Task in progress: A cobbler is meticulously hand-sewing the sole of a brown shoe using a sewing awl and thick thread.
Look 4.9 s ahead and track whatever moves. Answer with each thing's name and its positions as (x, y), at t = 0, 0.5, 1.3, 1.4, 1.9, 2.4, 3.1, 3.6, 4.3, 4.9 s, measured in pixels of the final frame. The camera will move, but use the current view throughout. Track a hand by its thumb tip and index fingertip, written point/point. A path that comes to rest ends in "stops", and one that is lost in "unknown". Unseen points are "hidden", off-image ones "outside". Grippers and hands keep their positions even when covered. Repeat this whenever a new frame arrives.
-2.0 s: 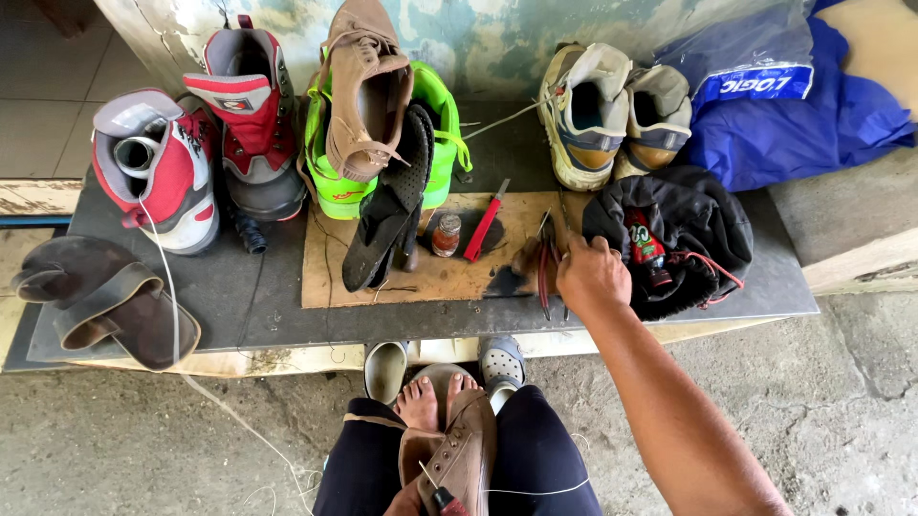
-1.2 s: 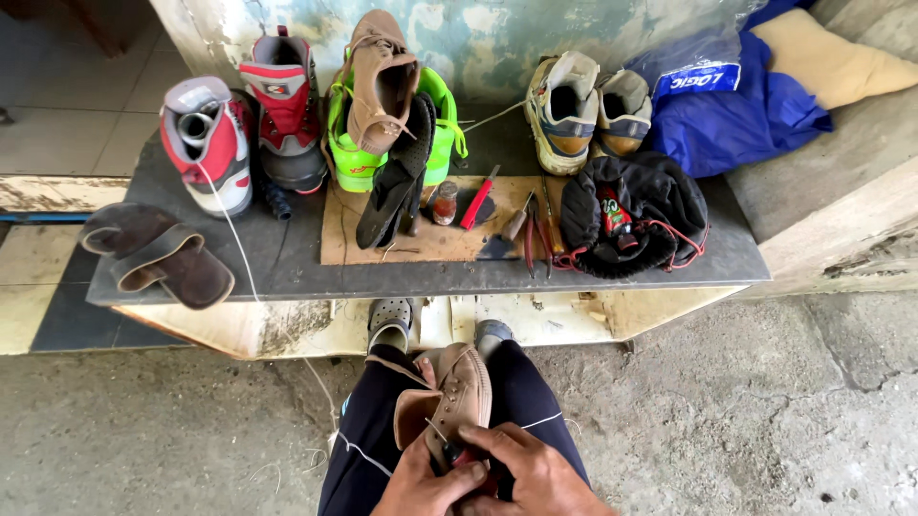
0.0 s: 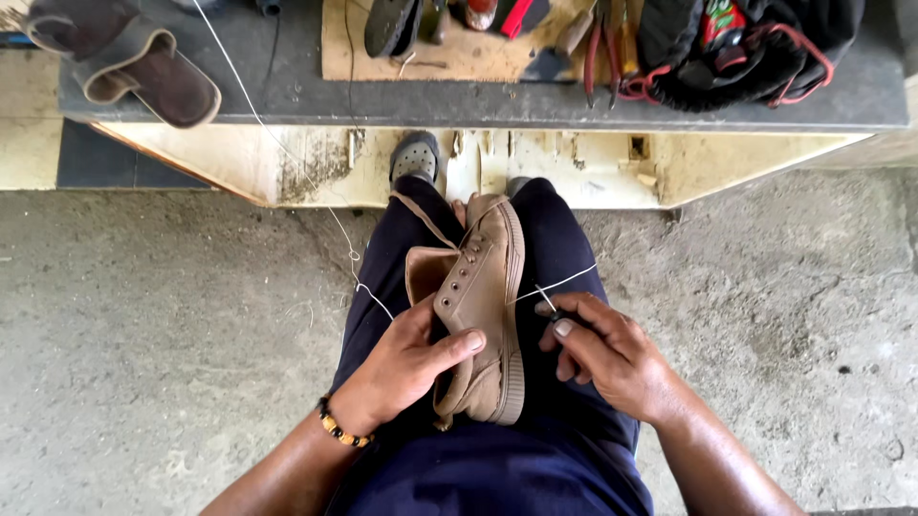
red-and-black-handled sewing awl: (556, 314) (531, 323) (532, 323) (532, 321) (532, 318) (516, 322) (542, 311) (527, 313) stops
left hand: (480, 337)/(481, 322) (501, 337)/(496, 324) (494, 339)/(492, 328) (496, 340)/(490, 331) (489, 328)/(486, 324) (494, 332)/(487, 331) (431, 361)/(420, 319) (433, 344)/(448, 339) (464, 337)/(483, 330) (430, 350)/(439, 356)
right hand: (562, 326)/(541, 308) (532, 332)/(515, 302) (541, 331)/(517, 306) (543, 325)/(518, 304) (535, 327)/(512, 315) (528, 324)/(512, 333) (530, 324)/(523, 310) (520, 320)/(527, 313) (522, 324)/(529, 309) (531, 319)/(527, 309)

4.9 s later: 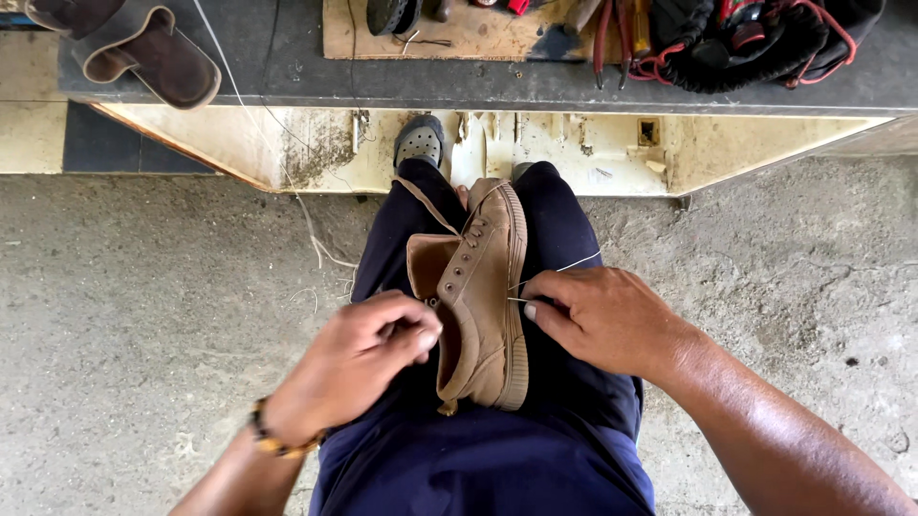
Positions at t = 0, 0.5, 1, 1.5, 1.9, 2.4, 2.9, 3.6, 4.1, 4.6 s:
red-and-black-handled sewing awl: (528, 300) (525, 298) (522, 297) (545, 298) (584, 334) (545, 308) (545, 301) (620, 332) (880, 361) (561, 246)
thick white thread: (344, 264) (353, 283) (352, 284) (353, 286) (353, 288) (376, 300) (360, 292) (559, 281) (674, 314) (691, 238)
left hand: (428, 338)/(438, 343) (465, 336)/(482, 341) (462, 316)/(483, 305) (471, 315)/(486, 315) (453, 318)/(454, 322) (326, 298)/(322, 319) (444, 323)/(433, 313) (462, 323)/(460, 309) (536, 312)/(535, 265) (693, 278)/(721, 235)
right hand: (532, 308)/(528, 298) (508, 313)/(522, 311) (524, 308)/(533, 300) (521, 304)/(556, 298) (589, 317)/(571, 327) (535, 321)/(528, 299) (537, 310)/(529, 287) (616, 308)/(579, 311) outside/(875, 299) (557, 300)/(561, 320)

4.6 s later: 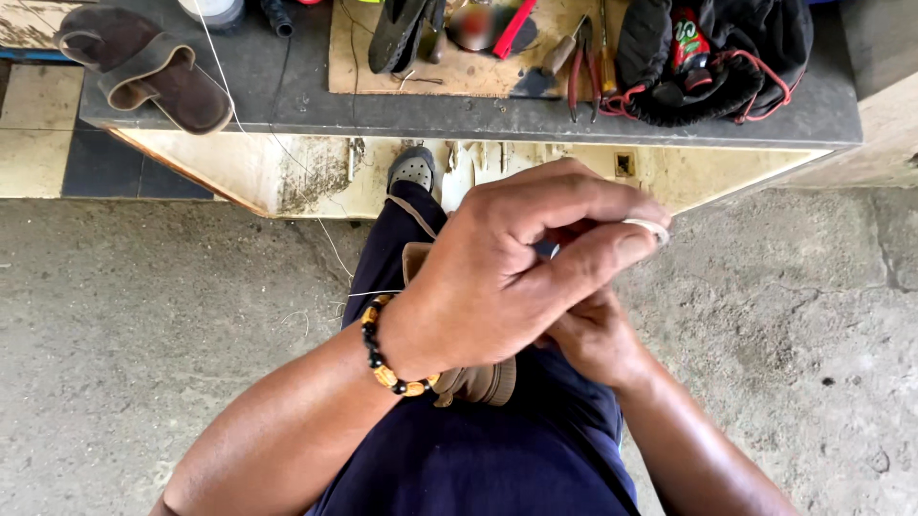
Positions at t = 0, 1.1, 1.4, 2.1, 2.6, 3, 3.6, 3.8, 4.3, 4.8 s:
brown lace-up shoe: (479, 380) (479, 380) (469, 298) (473, 296) (476, 294) (469, 288) stops
red-and-black-handled sewing awl: (545, 251) (557, 304) (524, 309) (519, 310) (610, 308) (527, 347) (528, 324) (525, 319) (524, 331) (525, 333)
thick white thread: (645, 226) (438, 318) (407, 304) (415, 280) (550, 297) (362, 290) stops
left hand: (642, 250)/(662, 217) (423, 324)/(416, 337) (414, 310)/(407, 288) (403, 275)/(366, 287) (455, 311)/(438, 313) (477, 333)/(484, 323) (482, 325)/(476, 321) (486, 320)/(484, 307) (478, 318)/(478, 307) (486, 335)/(485, 328)
right hand: (542, 299)/(546, 318) (530, 311)/(527, 287) (488, 319)/(521, 312) (490, 319)/(521, 319) (571, 300)/(586, 273) (503, 371)/(501, 323) (537, 335)/(512, 312) (524, 331)/(507, 301) (499, 351)/(508, 325) (501, 348)/(504, 326)

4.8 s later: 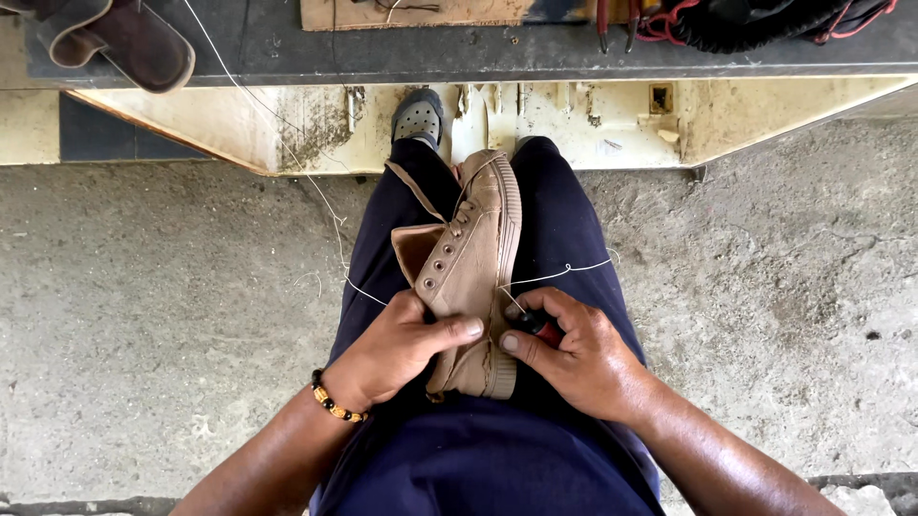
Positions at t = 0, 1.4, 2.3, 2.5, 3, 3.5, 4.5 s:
red-and-black-handled sewing awl: (534, 320) (532, 307) (527, 307) (511, 302) (541, 295) (538, 294) (523, 293)
thick white thread: (347, 275) (347, 275) (347, 275) (347, 275) (342, 267) (382, 307) (345, 265)
left hand: (487, 327)/(488, 315) (487, 322)/(486, 308) (484, 323)/(483, 311) (482, 324)/(481, 310) (434, 318)/(421, 294) (366, 311)/(364, 302) (456, 302)/(466, 302)
right hand: (506, 338)/(510, 311) (543, 313)/(511, 290) (527, 318)/(507, 313) (519, 319)/(509, 320) (525, 310)/(521, 290) (536, 306)/(527, 286) (512, 298)/(531, 296)

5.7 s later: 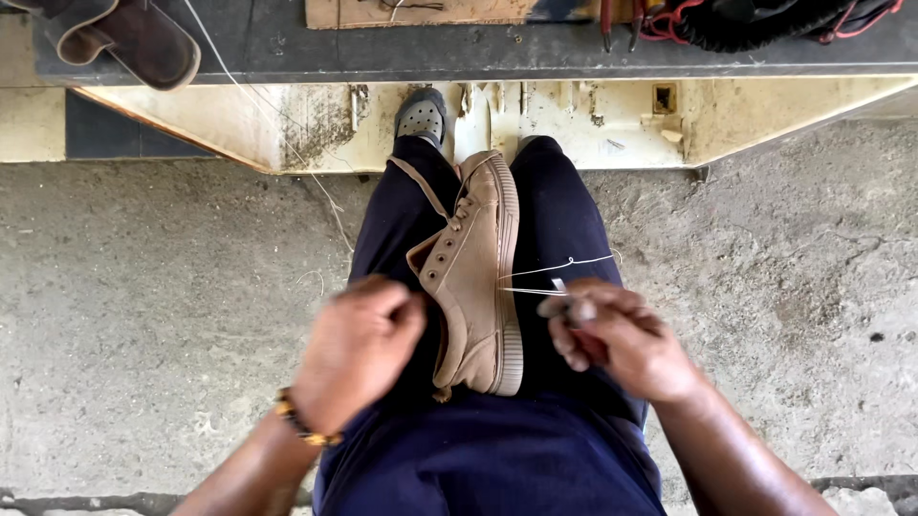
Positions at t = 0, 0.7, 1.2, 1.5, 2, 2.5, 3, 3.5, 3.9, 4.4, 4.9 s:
red-and-black-handled sewing awl: (579, 327) (550, 295) (567, 303) (701, 414) (579, 313) (582, 283) (583, 283) outside (563, 292) (604, 342) (536, 293)
thick white thread: (531, 290) (397, 288) (528, 289) (620, 338) (617, 358) (503, 307) (490, 315) (533, 410) (514, 305) (541, 312) (387, 270)
left hand: (417, 304)/(407, 323) (392, 300)/(385, 275) (420, 294)/(422, 267) (547, 290)/(533, 302) (611, 299)/(630, 264) (531, 285)/(555, 250) (524, 266)/(537, 231) (553, 355)/(576, 311) (393, 300)/(399, 274) (393, 356)/(366, 391) (396, 280)/(360, 277)
right hand: (581, 307)/(549, 311) (535, 302)/(524, 279) (566, 316)/(539, 306) (733, 425)/(654, 407) (536, 308)/(547, 304) (529, 290)/(540, 285) (535, 283)/(534, 283) (734, 289)/(755, 260) (537, 295)/(532, 267) (599, 301)/(586, 320) (487, 315)/(536, 304)

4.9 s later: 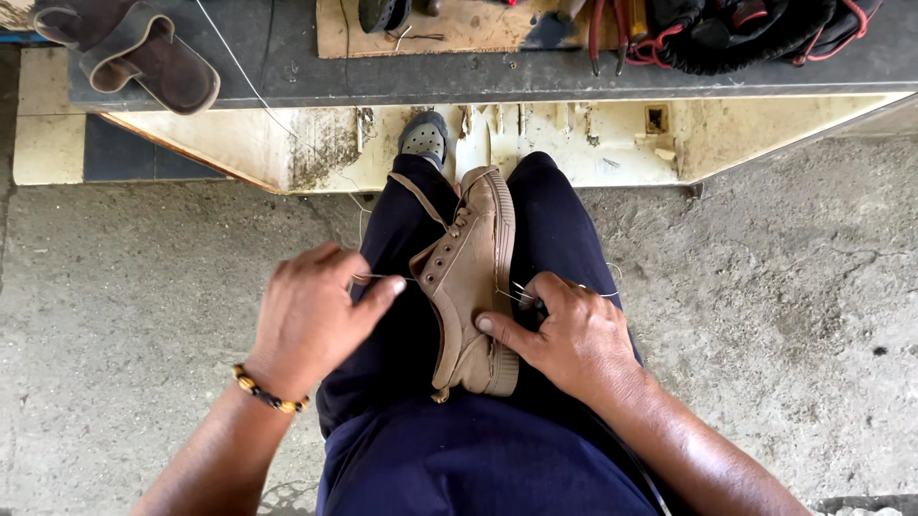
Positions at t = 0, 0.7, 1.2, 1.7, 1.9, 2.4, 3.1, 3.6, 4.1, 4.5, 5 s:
red-and-black-handled sewing awl: (529, 300) (584, 299) (550, 312) (526, 316) (523, 312) (526, 312) stops
thick white thread: (387, 277) (381, 265) (355, 267) stops
left hand: (396, 288)/(362, 285) (354, 261)/(335, 239) (462, 316)/(459, 323) (492, 321)/(487, 320) (489, 318)/(484, 314) (484, 326)/(486, 317) (488, 313)/(489, 311) (473, 330)/(473, 330) (483, 315)/(487, 305) (480, 312)/(478, 298) (478, 313)/(469, 309)
right hand: (483, 320)/(530, 310) (553, 291)/(546, 277) (555, 317)/(533, 293) (529, 324)/(511, 294) (526, 320)/(508, 288) (532, 318)/(510, 296) (538, 325)/(512, 310) (532, 321)/(507, 309) (531, 318)/(506, 306) (528, 315)/(500, 302) (527, 310)/(497, 300)

